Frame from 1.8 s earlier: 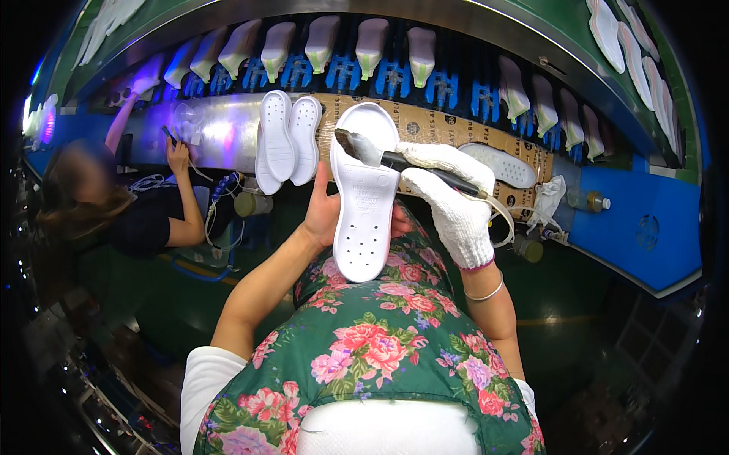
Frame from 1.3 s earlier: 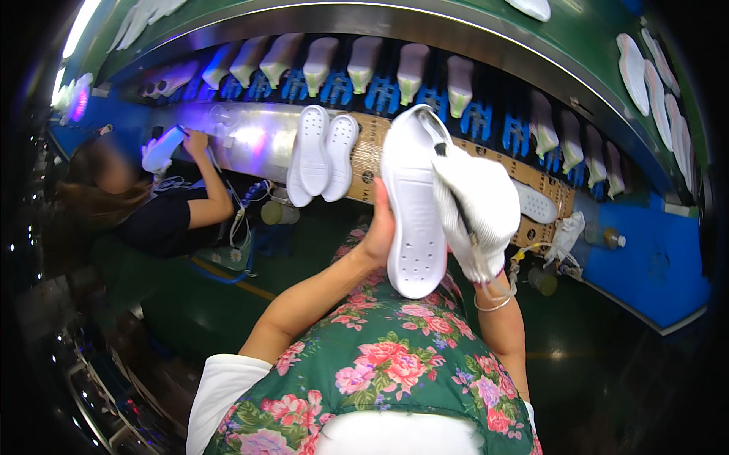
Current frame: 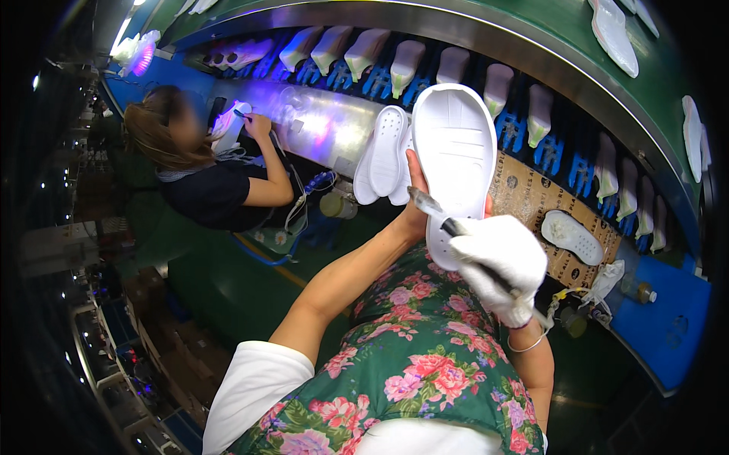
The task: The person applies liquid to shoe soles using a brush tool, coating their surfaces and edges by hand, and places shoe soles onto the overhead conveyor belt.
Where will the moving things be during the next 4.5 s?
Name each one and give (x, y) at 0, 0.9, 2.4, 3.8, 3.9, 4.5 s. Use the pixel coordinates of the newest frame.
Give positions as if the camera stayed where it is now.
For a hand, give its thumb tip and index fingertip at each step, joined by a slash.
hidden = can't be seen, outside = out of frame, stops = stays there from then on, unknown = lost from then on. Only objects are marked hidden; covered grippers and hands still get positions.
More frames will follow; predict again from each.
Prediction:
glue brush with black handle: (449, 225) (449, 221) (456, 242) (532, 222) (534, 220) (495, 235)
white shoe sole: (454, 171) (445, 130) (509, 191) (497, 201) (498, 200) (510, 181)
left hand: (392, 146)/(484, 159) (380, 114)/(481, 136) (528, 148)/(518, 186) (497, 143)/(527, 195) (495, 145)/(528, 197) (539, 134)/(524, 159)
right hand: (465, 245)/(461, 232) (457, 250)/(453, 241) (457, 270)/(451, 255) (535, 234)/(542, 219) (538, 232)/(546, 218) (501, 257)/(502, 244)

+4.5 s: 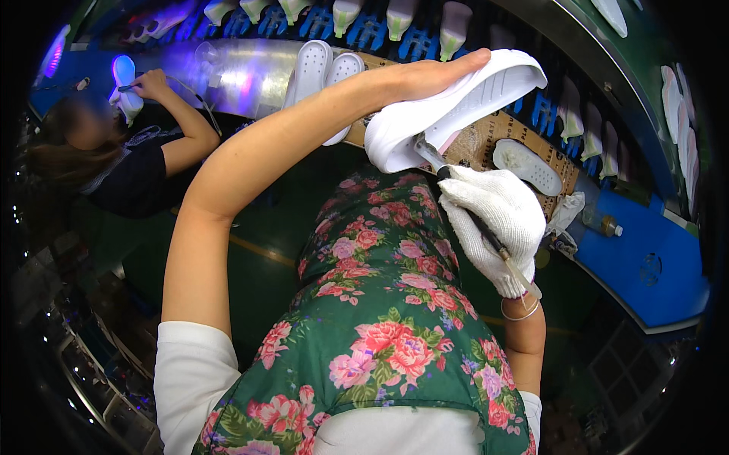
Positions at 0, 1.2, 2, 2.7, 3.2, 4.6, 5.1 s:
glue brush with black handle: (444, 174) (486, 137) (463, 153) (493, 117) (449, 125) (399, 202) (409, 190)
white shoe sole: (456, 111) (443, 130) (444, 110) (459, 133) (467, 102) (542, 114) (540, 117)
left hand: (492, 57)/(471, 87) (437, 109)/(466, 119) (359, 100)/(452, 96) (400, 118)/(456, 126) (386, 85)/(464, 89) (395, 31)/(499, 87) (431, 41)/(504, 90)
right hand: (454, 201)/(454, 186) (493, 156)/(500, 141) (466, 178)/(478, 165) (484, 151)/(501, 130) (454, 159)/(461, 145) (413, 227)/(410, 213) (416, 224)/(419, 205)

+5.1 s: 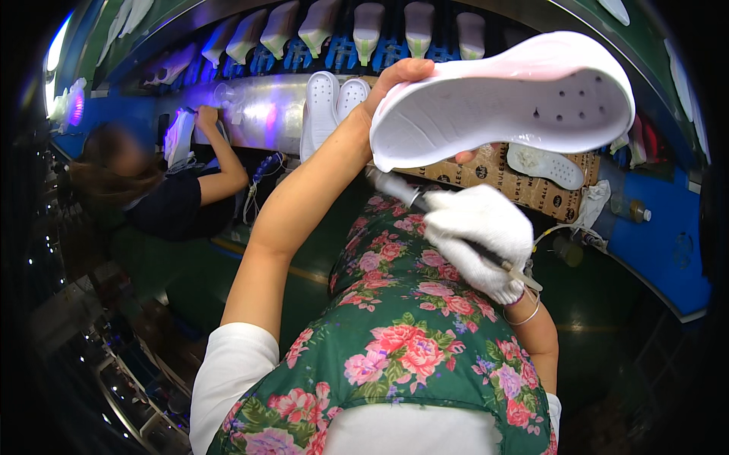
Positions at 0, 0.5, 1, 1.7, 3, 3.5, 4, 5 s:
glue brush with black handle: (419, 201) (432, 199) (434, 141) (463, 157) (550, 168) (444, 157) (431, 127) (363, 166)
white shoe sole: (501, 102) (451, 80) (413, 115) (391, 125) (382, 125) stops
white shoe sole: outside outside outside outside (327, 7) (413, 186) (418, 175) (343, 112)
left hand: (416, 56)/(500, 90) (401, 63)/(476, 74) (392, 103)/(443, 101) (376, 117)/(405, 113) (222, 24)/(221, 10) (370, 136)/(439, 156) (371, 137)/(443, 140) (291, 105)/(394, 102)
right hand: (431, 234)/(428, 215) (445, 215)/(446, 199) (446, 165)/(439, 154) (475, 162)/(474, 148) (564, 180)/(562, 162) (456, 178)/(459, 155) (435, 161)/(424, 145) (375, 205)/(356, 189)

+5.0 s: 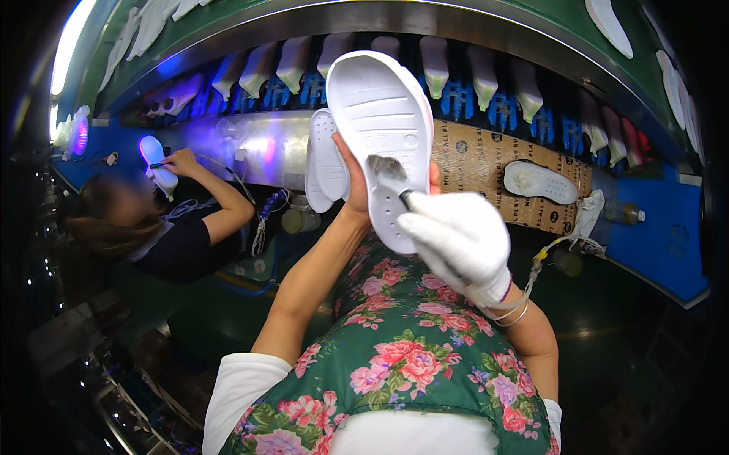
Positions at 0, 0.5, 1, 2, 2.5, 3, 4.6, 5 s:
glue brush with black handle: (408, 198) (400, 212) (392, 221) (404, 220) (401, 228) (467, 168) (441, 142) (427, 158)
white shoe sole: (384, 146) (371, 125) (406, 115) (432, 167) (430, 155) (407, 134) (432, 151) (432, 137)
left hand: (321, 138)/(425, 136) (312, 118)/(404, 112) (343, 86)/(438, 104) (473, 137)/(450, 147) (477, 117)/(448, 140) (405, 86)/(458, 120) (389, 161)/(446, 153) (375, 146)/(445, 136)
right hand: (417, 235)/(406, 220) (412, 250)/(398, 234) (407, 252)/(394, 239) (420, 243)/(411, 231) (419, 251)/(408, 239) (479, 179)/(482, 162) (440, 177)/(444, 154) (428, 198)/(427, 180)

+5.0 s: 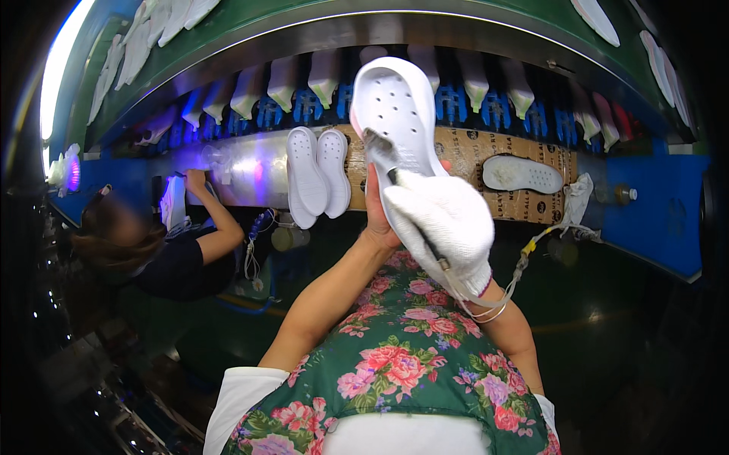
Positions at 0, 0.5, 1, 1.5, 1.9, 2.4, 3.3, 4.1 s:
glue brush with black handle: (395, 176) (415, 185) (385, 238) (407, 213) (390, 232) (464, 164) (442, 207) (494, 197)
white shoe sole: (399, 154) (381, 139) (389, 128) (440, 138) (440, 137) (428, 162) (398, 168) (396, 165)
left hand: (350, 164)/(421, 144) (329, 143)/(410, 122) (324, 122)/(417, 107) (350, 116)/(442, 118) (368, 111)/(442, 114) (386, 146)/(439, 150) (372, 180)/(388, 175) outside
right hand: (400, 215)/(396, 200) (425, 214)/(419, 194) (408, 256)/(399, 242) (417, 249)/(406, 232) (406, 256)/(400, 242) (472, 181)/(472, 166) (447, 212)/(449, 203) (507, 205)/(506, 190)

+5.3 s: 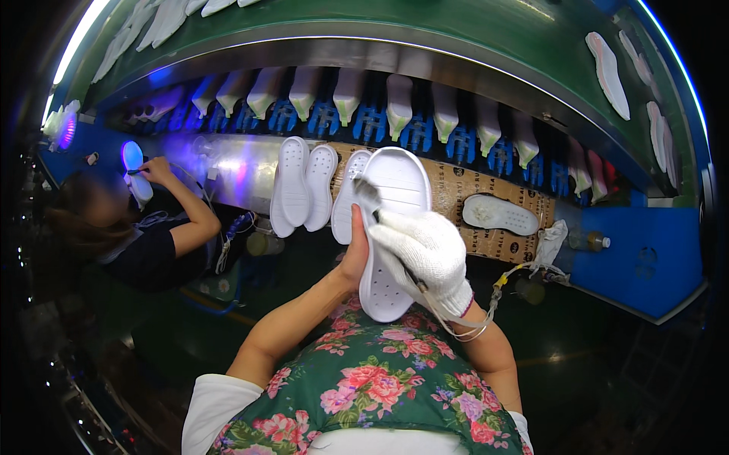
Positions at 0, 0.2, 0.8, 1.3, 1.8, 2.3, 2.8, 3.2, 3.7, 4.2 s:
glue brush with black handle: (380, 216) (403, 194) (370, 226) (349, 259) (361, 243) (351, 256) (365, 253) (362, 256) (407, 211) (407, 207)
white shoe sole: (393, 233) (379, 227) (341, 180) (339, 158) (391, 169) (404, 200) (401, 195) (402, 178) (395, 208) (391, 203)
left hand: (350, 200)/(405, 198) (329, 197)/(407, 202) (293, 166)/(391, 190) (285, 143)/(375, 153) (346, 119)/(420, 160) (425, 158)/(417, 188) (433, 161)/(412, 175) (407, 130)/(418, 185) (369, 191)/(395, 185) (331, 194)/(409, 186)
right hand: (392, 242)/(383, 229) (410, 222)/(408, 205) (384, 253)/(375, 241) (364, 286)/(357, 276) (369, 271)/(361, 261) (369, 281)/(355, 269) (380, 277)/(369, 267) (380, 275)/(372, 260) (415, 227)/(413, 216) (413, 234)/(413, 220)

